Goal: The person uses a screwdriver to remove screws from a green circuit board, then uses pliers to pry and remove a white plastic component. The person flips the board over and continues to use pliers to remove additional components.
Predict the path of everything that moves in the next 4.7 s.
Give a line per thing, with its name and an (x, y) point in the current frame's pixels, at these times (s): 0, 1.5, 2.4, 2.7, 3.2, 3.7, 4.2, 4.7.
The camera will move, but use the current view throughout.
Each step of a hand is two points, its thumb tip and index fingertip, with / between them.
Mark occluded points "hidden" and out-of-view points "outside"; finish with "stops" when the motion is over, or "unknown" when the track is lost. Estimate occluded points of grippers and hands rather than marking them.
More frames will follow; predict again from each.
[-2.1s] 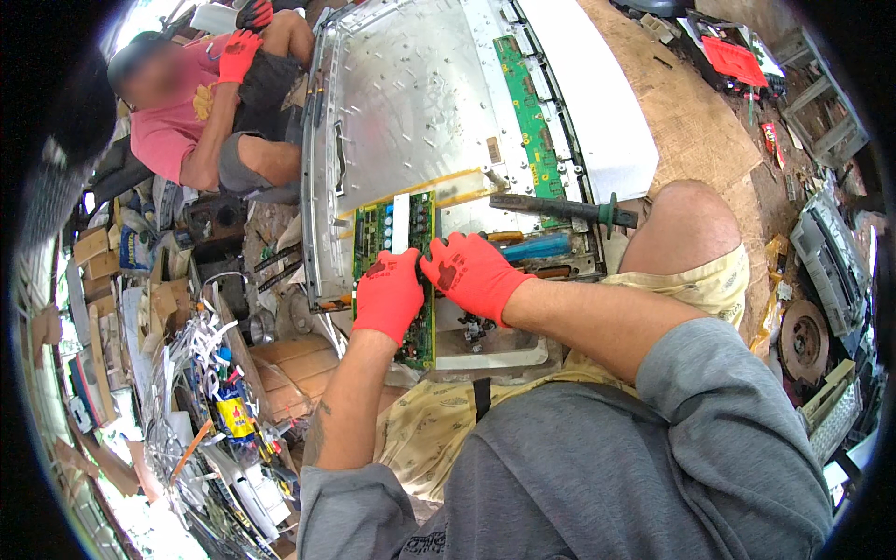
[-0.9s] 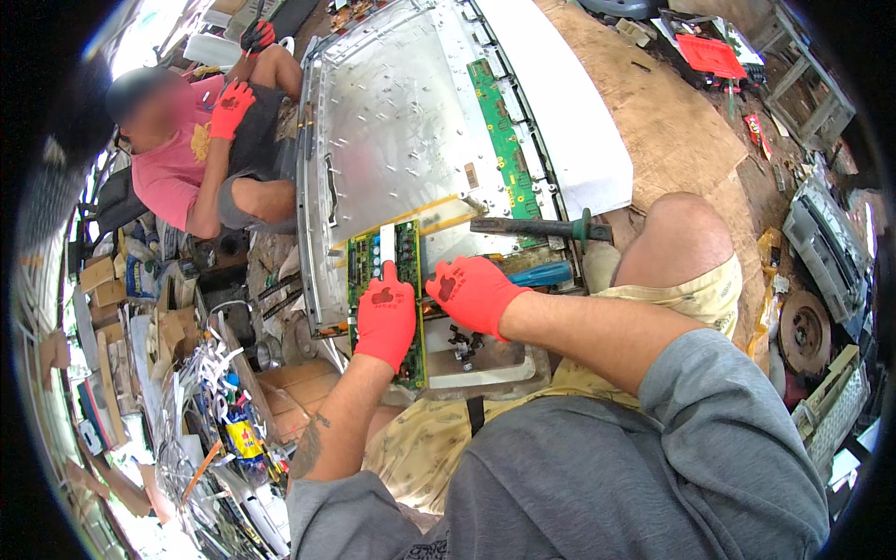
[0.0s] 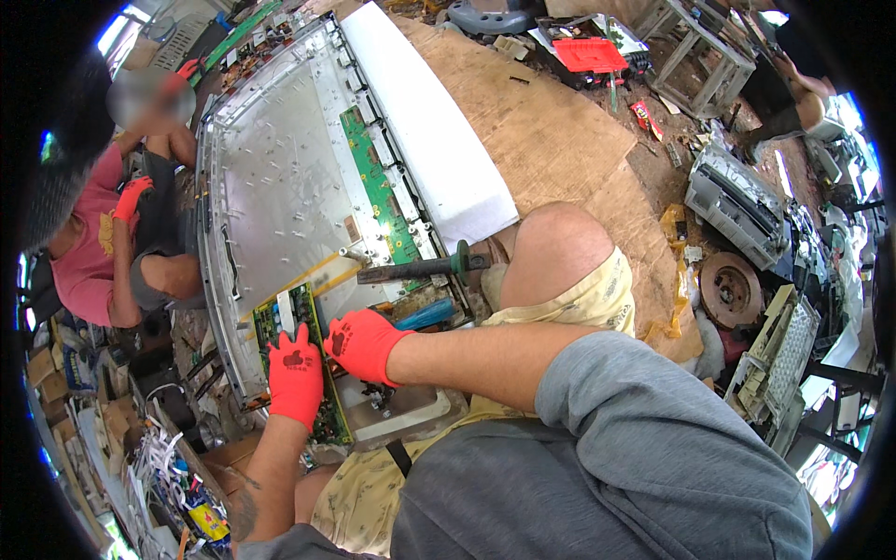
left hand: (310, 360)/(307, 352) (308, 362)/(306, 353) (309, 359)/(306, 352) (307, 359)/(305, 352) (305, 359)/(307, 331) (324, 356)/(313, 340) (319, 362)/(312, 350) (317, 364)/(312, 349)
right hand: (348, 357)/(348, 350) (345, 357)/(348, 349) (351, 358)/(347, 349) (350, 355)/(346, 345) (333, 360)/(326, 348) (273, 356)/(264, 345) (327, 324)/(312, 304) (353, 338)/(354, 317)

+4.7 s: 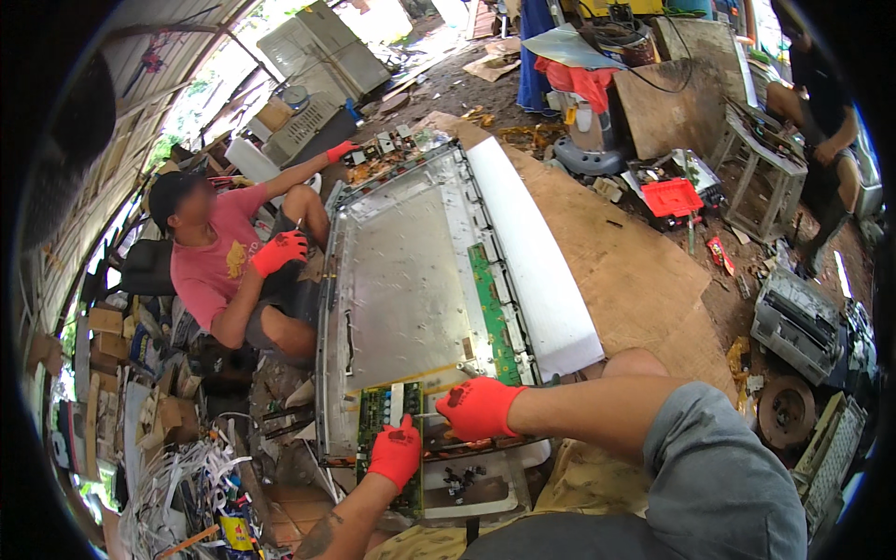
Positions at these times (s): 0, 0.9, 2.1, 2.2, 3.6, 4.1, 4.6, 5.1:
teal-handled screwdriver: (437, 414) (460, 412) (464, 432) (461, 435) (460, 458) (458, 456) (458, 449) (458, 448)
left hand: (407, 447)/(405, 434) (414, 448)/(402, 433) (260, 509)/(233, 508) (265, 505)/(236, 502) (419, 460)/(382, 447) stops
right hand: (454, 431)/(457, 416) (475, 416)/(478, 407) (478, 438)/(480, 432) (476, 443)/(478, 437) (486, 471)/(487, 459) (480, 467)/(488, 461) (472, 450)/(485, 455) (485, 460)/(479, 444)

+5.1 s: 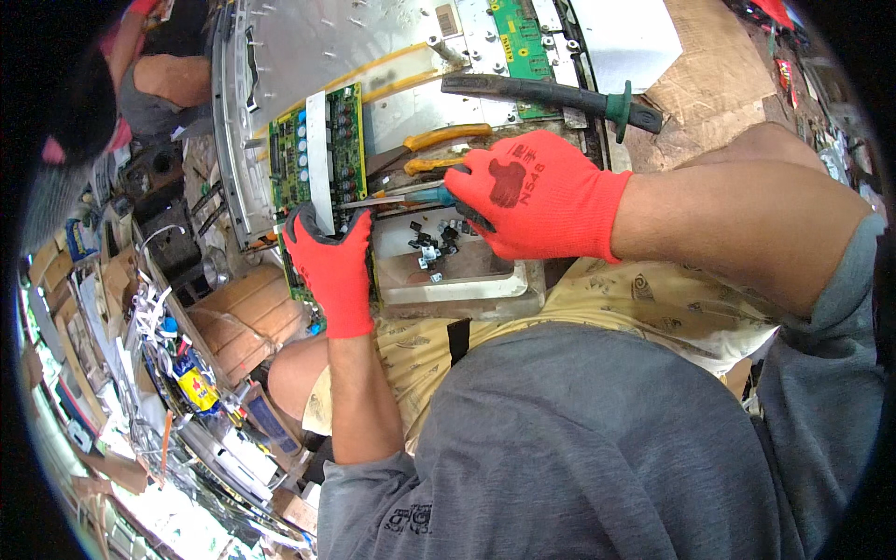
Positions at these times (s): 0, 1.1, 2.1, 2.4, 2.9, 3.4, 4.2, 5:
left hand: (363, 213)/(309, 206) (363, 206)/(307, 203) (363, 208)/(309, 202) (373, 211)/(317, 184) (374, 208)/(351, 187) (379, 211)/(352, 191) (385, 208)/(357, 189) (386, 210)/(360, 189)
right hand: (481, 217)/(471, 186) (472, 189)/(482, 152) (467, 203)/(470, 175) (461, 203)/(472, 175) (469, 204)/(485, 206) (469, 196)/(488, 194) (472, 205)/(488, 197) (466, 200)/(487, 177)

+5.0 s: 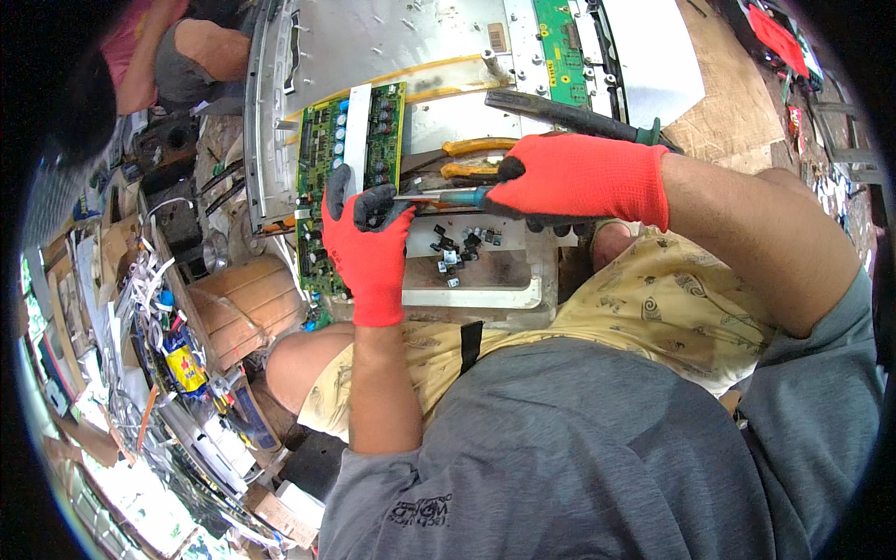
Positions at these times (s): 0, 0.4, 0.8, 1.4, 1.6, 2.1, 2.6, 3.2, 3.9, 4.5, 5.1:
teal-handled screwdriver: (470, 197) (468, 201) (468, 199) (465, 195) (468, 209) (470, 202) (472, 190) (428, 197) (411, 197) (397, 196) (394, 195)
green circuit board with white bar: (350, 188) (348, 188) (346, 189) (351, 189) (351, 188) (352, 192) (370, 187) (351, 187) (347, 185) (351, 198) (351, 197)
left hand: (411, 212)/(388, 187) (406, 213)/(384, 188) (405, 211)/(381, 186) (404, 212)/(387, 194) (406, 208)/(386, 192) (407, 207)/(385, 194) (421, 203)/(395, 185) (399, 208)/(377, 186) (387, 210)/(369, 187) (373, 223)/(348, 180) (363, 222)/(346, 178)
right hand: (497, 209)/(514, 191) (495, 208)/(518, 201) (493, 209)/(515, 204) (488, 214)/(497, 182) (492, 219)/(517, 197) (501, 205)/(513, 186) (499, 201)/(491, 169) (451, 206)/(459, 183) (433, 221)/(432, 203) (430, 207)/(435, 189) (423, 204)/(425, 188)

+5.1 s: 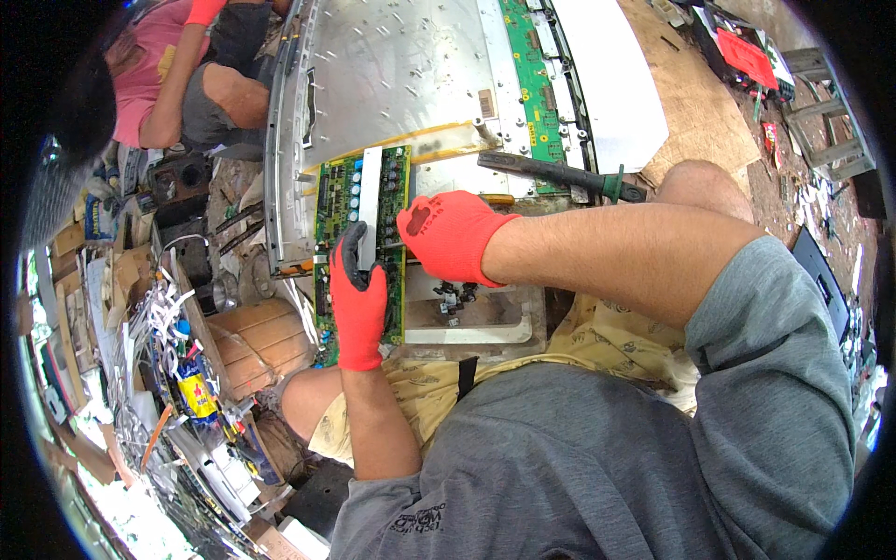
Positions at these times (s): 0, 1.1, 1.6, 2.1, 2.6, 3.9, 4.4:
teal-handled screwdriver: (402, 245) (439, 219) (472, 209) (472, 242) (471, 271) (458, 254) (468, 251)
left hand: (375, 269)/(359, 229) (389, 298)/(385, 276) (232, 374)/(212, 375) (419, 327)/(398, 292) (394, 279)/(341, 247) (394, 271)/(351, 240) (404, 274)/(387, 248)
right hand: (426, 253)/(428, 239) (466, 235)/(473, 216) (482, 223)/(482, 209) (454, 296)/(469, 294) (495, 289)/(494, 276) (479, 260)/(489, 252) (487, 244)/(498, 245)

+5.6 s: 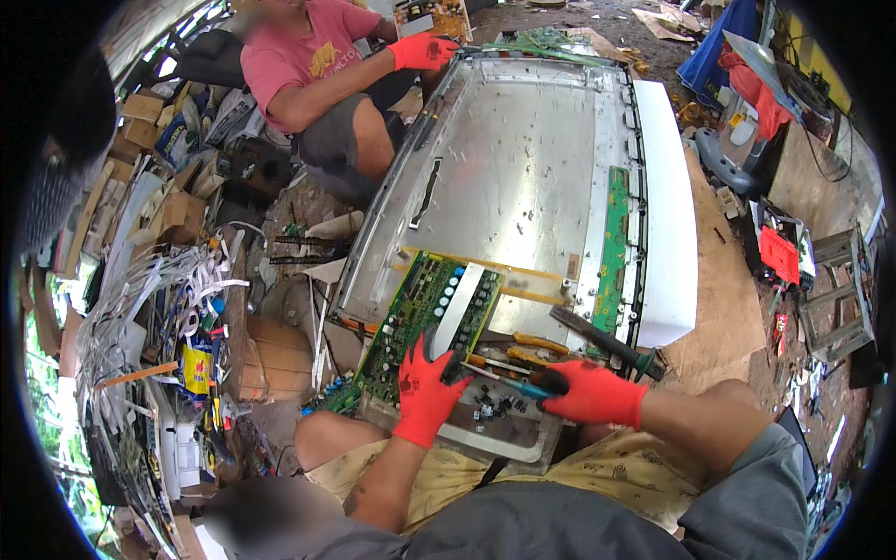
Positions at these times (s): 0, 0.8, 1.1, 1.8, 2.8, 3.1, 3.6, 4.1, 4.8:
teal-handled screwdriver: (526, 388) (523, 387) (519, 389) (521, 388) (520, 389) (515, 383) (494, 375) (489, 373) (484, 367)
right hand: (541, 405)/(545, 386) (537, 399)/(542, 388) (539, 395)/(544, 390) (533, 399)/(539, 387) (532, 403)/(539, 386) (529, 400)/(535, 379) (507, 385)/(512, 369) (506, 378)/(509, 368) (497, 379)/(503, 372)

